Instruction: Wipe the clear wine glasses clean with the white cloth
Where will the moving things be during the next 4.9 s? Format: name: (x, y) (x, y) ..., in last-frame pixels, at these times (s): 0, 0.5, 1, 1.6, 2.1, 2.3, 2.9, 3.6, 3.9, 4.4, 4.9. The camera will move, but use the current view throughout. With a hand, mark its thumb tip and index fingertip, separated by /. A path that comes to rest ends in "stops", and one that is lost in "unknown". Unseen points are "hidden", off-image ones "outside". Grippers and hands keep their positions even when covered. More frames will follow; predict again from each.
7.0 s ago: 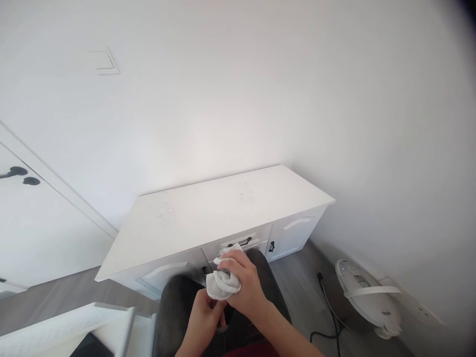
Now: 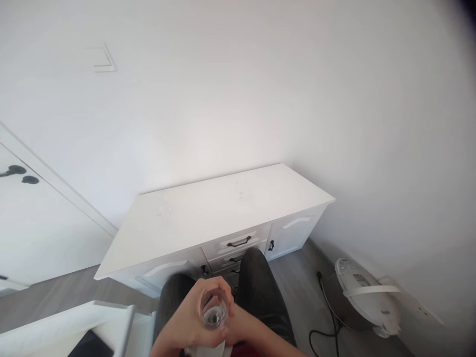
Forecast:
white cloth: hidden (217, 296) (216, 313) (260, 217) (257, 210) (257, 210) (250, 214) (247, 216) (247, 215) (235, 218) (235, 217)
clear wine glass: (213, 311) (208, 298) (205, 293) (263, 205) (257, 196) (256, 196) (252, 194) stops
clear wine glass: (164, 210) (164, 210) (164, 210) (164, 210) (164, 210) (164, 210) (164, 210) (164, 210) (164, 210) (154, 217) (165, 215)
left hand: (231, 334)/(231, 310) (220, 291)/(215, 279) (217, 285)/(209, 274) (236, 314)/(238, 303) (244, 355)/(249, 346) (246, 356)/(249, 348) (226, 329)/(231, 323) (159, 228)/(150, 229) (164, 229)/(155, 230) (170, 221)/(154, 220) (177, 222)/(179, 221)

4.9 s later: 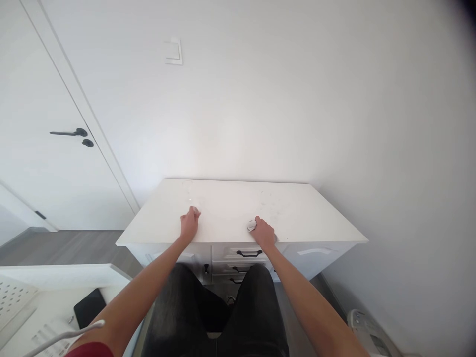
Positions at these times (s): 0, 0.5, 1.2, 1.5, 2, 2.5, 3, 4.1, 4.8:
white cloth: (252, 225) (253, 225) (238, 218) (242, 228) (233, 236) (235, 233) (229, 214) (228, 224) (222, 220)
clear wine glass: (195, 204) (206, 216) (208, 218) (209, 218) (210, 220) (211, 219) (211, 218) (220, 223) (217, 222)
left hand: (197, 213)/(199, 213) (205, 218)/(206, 218) (205, 218)/(205, 218) (205, 219)/(206, 218) (205, 219)/(207, 218) (206, 219)/(207, 218) (205, 219)/(206, 219) (219, 228)/(215, 226) (216, 225)/(212, 228)
right hand: (254, 226)/(255, 224) (254, 220)/(256, 221) (245, 215)/(239, 218) (247, 209)/(239, 214) (238, 225)/(241, 225) (240, 221)/(241, 224) (233, 213)/(234, 213) (229, 217)/(225, 213) (225, 218)/(223, 209)

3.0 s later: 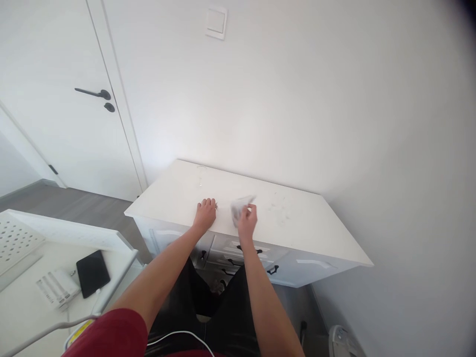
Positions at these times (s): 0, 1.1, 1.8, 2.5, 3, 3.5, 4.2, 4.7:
white cloth: (240, 208) (238, 218) (232, 213) (233, 215) (230, 214) (231, 213) (237, 213) (236, 201)
left hand: (214, 207)/(215, 207) (226, 220)/(222, 217) (224, 216)/(219, 218) stops
right hand: (246, 208)/(245, 208) (241, 211)/(236, 206) (236, 211)/(234, 202) (236, 209)/(231, 208) (236, 209)/(231, 207) (236, 210)/(231, 207) (233, 217)/(236, 205) (232, 217)/(231, 203)

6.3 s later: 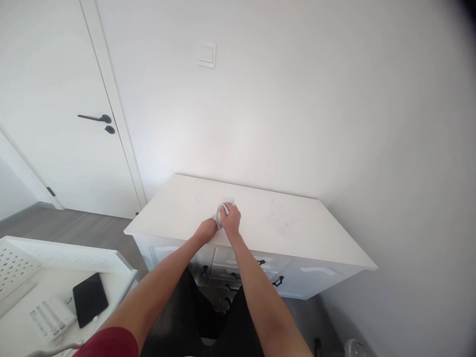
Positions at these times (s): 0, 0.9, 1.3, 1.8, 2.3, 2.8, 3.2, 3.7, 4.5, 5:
white cloth: (222, 212) (227, 219) (232, 232) (225, 229) (229, 231) (263, 213) (249, 223) (235, 234) (240, 234) (231, 232)
clear wine glass: (222, 217) (225, 222) (226, 226) (224, 228) (226, 229) stops
left hand: (216, 227)/(217, 231) (220, 228)/(223, 227) (225, 229)/(224, 212) (226, 234)/(226, 224) (225, 235)/(227, 225) (225, 231)/(224, 222) (226, 234)/(225, 225) (226, 233)/(224, 225) (226, 231)/(226, 222) (222, 229)/(227, 219)
right hand: (224, 209)/(223, 207) (223, 217)/(229, 210) (234, 231)/(233, 227) (233, 231)/(230, 227) (233, 234)/(233, 232) (266, 213)/(264, 206) unknown

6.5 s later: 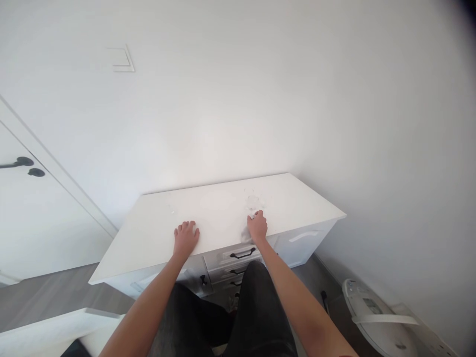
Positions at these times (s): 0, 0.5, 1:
white cloth: (248, 224) (230, 233) (231, 231)
right hand: (249, 217)/(253, 215) (229, 228)/(230, 229) (231, 227)/(232, 229)

